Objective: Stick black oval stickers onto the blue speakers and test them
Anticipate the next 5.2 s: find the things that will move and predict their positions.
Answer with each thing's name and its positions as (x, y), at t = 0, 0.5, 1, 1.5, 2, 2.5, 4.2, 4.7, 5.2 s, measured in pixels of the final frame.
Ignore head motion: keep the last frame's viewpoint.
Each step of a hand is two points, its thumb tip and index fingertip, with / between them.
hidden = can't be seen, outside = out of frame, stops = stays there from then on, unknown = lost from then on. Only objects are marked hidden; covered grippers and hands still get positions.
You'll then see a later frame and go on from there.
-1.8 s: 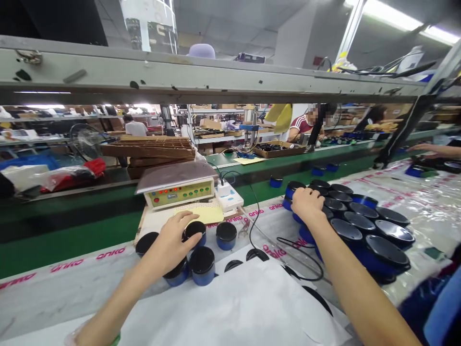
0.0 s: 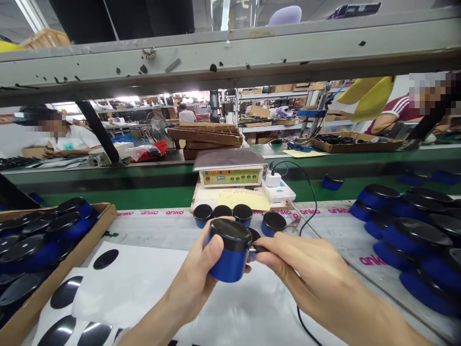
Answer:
black test cable: (300, 309) (301, 238) (301, 238) (305, 293) (306, 247) (295, 284) hidden (309, 258) (298, 231)
blue speaker: (229, 250) (250, 259) (252, 255) (202, 236) stops
blue speaker: hidden hidden hidden hidden (406, 242) (234, 267) (179, 235) (185, 227) (183, 227)
blue speaker: (332, 182) (332, 182) (332, 182) (332, 182) (332, 182) (332, 182) (332, 182) (305, 184) (251, 277)
left hand: (219, 231)/(235, 225) (261, 276)/(263, 238) (251, 273)/(274, 274) (209, 244)/(207, 220) (219, 248)/(217, 228) (217, 241)/(248, 248) (189, 237)/(183, 209) (183, 224)/(178, 210) (237, 276)/(254, 242)
right hand: (264, 256)/(262, 263) (269, 261)/(263, 274) (273, 270)/(277, 285) (306, 238)/(312, 257) (373, 215)/(406, 227) (274, 254)/(279, 265) unknown

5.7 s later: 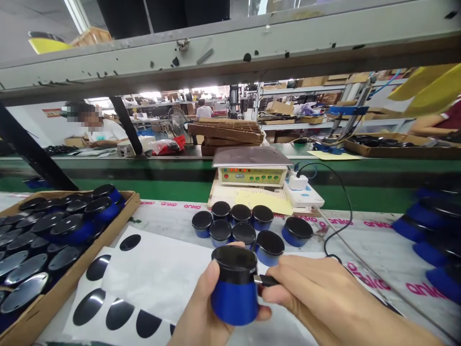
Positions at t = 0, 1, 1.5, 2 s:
blue speaker: (235, 284) (251, 301) (258, 309) (213, 256)

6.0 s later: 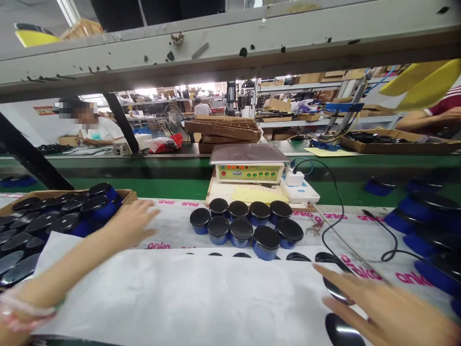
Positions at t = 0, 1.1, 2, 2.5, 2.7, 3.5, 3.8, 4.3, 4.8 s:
blue speaker: (219, 209) (219, 209) (219, 209) (219, 209) (219, 209) (219, 209) (219, 209) (219, 209) (229, 209)
blue speaker: (238, 211) (238, 211) (238, 211) (239, 208) (239, 207) (239, 201) (234, 224) (167, 234) (222, 206)
blue speaker: (259, 212) (259, 212) (256, 206) (237, 228) (227, 231) (153, 221) stops
blue speaker: (241, 232) (243, 227) (239, 238) (239, 238) (239, 238) (239, 238) (239, 238) (244, 233) (254, 211)
left hand: (171, 223)/(167, 214) (223, 238)/(222, 216) (222, 235)/(221, 224) (253, 238)/(236, 188) (236, 238)/(222, 195) (192, 214)/(187, 194) (244, 232)/(232, 186) (171, 240)/(166, 224) (235, 208)/(234, 200)
right hand: (305, 280)/(295, 253) (240, 235)/(235, 214) (250, 209)/(247, 196) (237, 222)/(227, 201) (220, 220)/(212, 206) (239, 203)/(233, 195) (228, 213)/(224, 213) (242, 243)/(235, 216) (251, 214)/(252, 199)

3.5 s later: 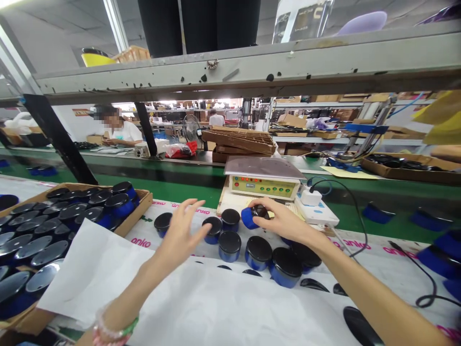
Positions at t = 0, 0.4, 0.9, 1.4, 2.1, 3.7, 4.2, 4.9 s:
blue speaker: (230, 220) (230, 220) (230, 220) (242, 223) (273, 228) stops
blue speaker: (254, 216) (250, 240) (179, 241) (234, 218) stops
blue speaker: (258, 253) (258, 253) (257, 251) (267, 229) (271, 227) (258, 254) stops
blue speaker: (230, 245) (230, 245) (230, 245) (230, 245) (237, 249) (277, 328) (276, 319) (276, 320)
black oval sticker: hidden hidden hidden hidden hidden outside outside (279, 315)
left hand: (207, 223)/(203, 203) (259, 249)/(252, 201) (182, 246)/(179, 229) (247, 223)/(246, 214) (237, 266)/(242, 238) outside/(266, 286) outside/(266, 285) outside/(269, 290)
right hand: (253, 218)/(248, 209) (246, 228)/(241, 228) (254, 261)/(248, 231) (264, 231)/(265, 216) (265, 223)/(267, 215) unknown

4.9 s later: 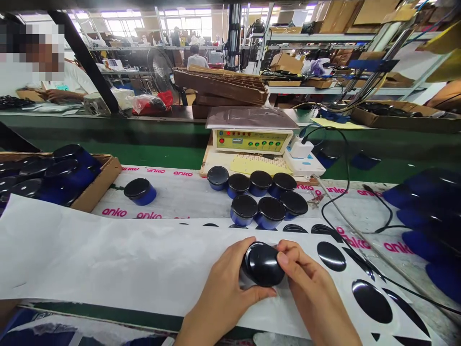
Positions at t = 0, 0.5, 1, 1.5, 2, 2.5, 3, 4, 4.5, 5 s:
blue speaker: (261, 183) (261, 183) (261, 183) (261, 183) (261, 183) (261, 183) (261, 183) (259, 183) (244, 178) (246, 177)
blue speaker: (244, 210) (244, 210) (244, 210) (244, 210) (244, 210) (244, 210) (236, 209) (169, 199) (160, 202) (160, 202)
blue speaker: (271, 212) (271, 212) (271, 212) (271, 212) (271, 212) (271, 212) (269, 213) (235, 212) stops
blue speaker: (261, 265) (260, 265) (260, 264) (260, 264) (235, 227) (184, 178) (153, 148) stops
black oval sticker: (264, 263) (262, 263) (261, 260) (261, 262) (237, 225) (183, 173) (152, 143) stops
left hand: (273, 294)/(254, 240) (274, 292)/(255, 239) (272, 293)/(255, 239) (271, 291)/(253, 239) (240, 243)/(252, 209) (198, 142)/(195, 134) (242, 221)/(241, 190) (171, 205)/(168, 184) (228, 179)/(225, 164) (223, 197)/(217, 158)
right hand: (280, 252)/(285, 270) (274, 254)/(279, 269) (271, 253)/(280, 269) (270, 252)/(282, 270) (334, 235)/(361, 257) (324, 242)/(325, 226) (266, 217)/(256, 198) (253, 190)/(238, 170) (245, 186)/(236, 166) (250, 157)/(250, 160)

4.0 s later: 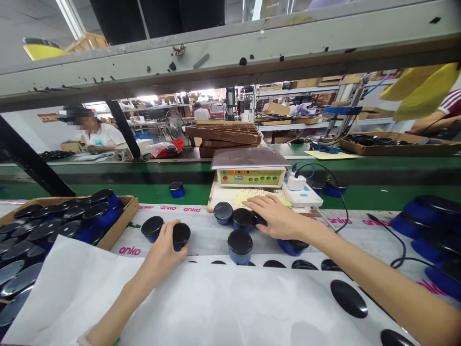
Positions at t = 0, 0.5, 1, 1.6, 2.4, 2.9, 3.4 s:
blue speaker: (261, 218) (247, 214) (246, 214) (192, 224) (194, 220) stops
blue speaker: (240, 246) (240, 246) (240, 246) (240, 246) (261, 247) (265, 237) (265, 238)
blue speaker: hidden hidden hidden (330, 188) (330, 188) (340, 188) outside
left hand: (181, 243)/(179, 222) (232, 215)/(229, 201) (228, 233)/(221, 198) (187, 236)/(192, 227) (269, 264)/(262, 234) (265, 247)/(259, 220) (425, 306)/(423, 286)
right hand: (255, 226)/(239, 207) (247, 222)/(238, 204) (246, 198)/(246, 200) (185, 219)/(184, 214) (336, 178)/(337, 171) (329, 180)/(332, 175) (449, 200)/(449, 176)

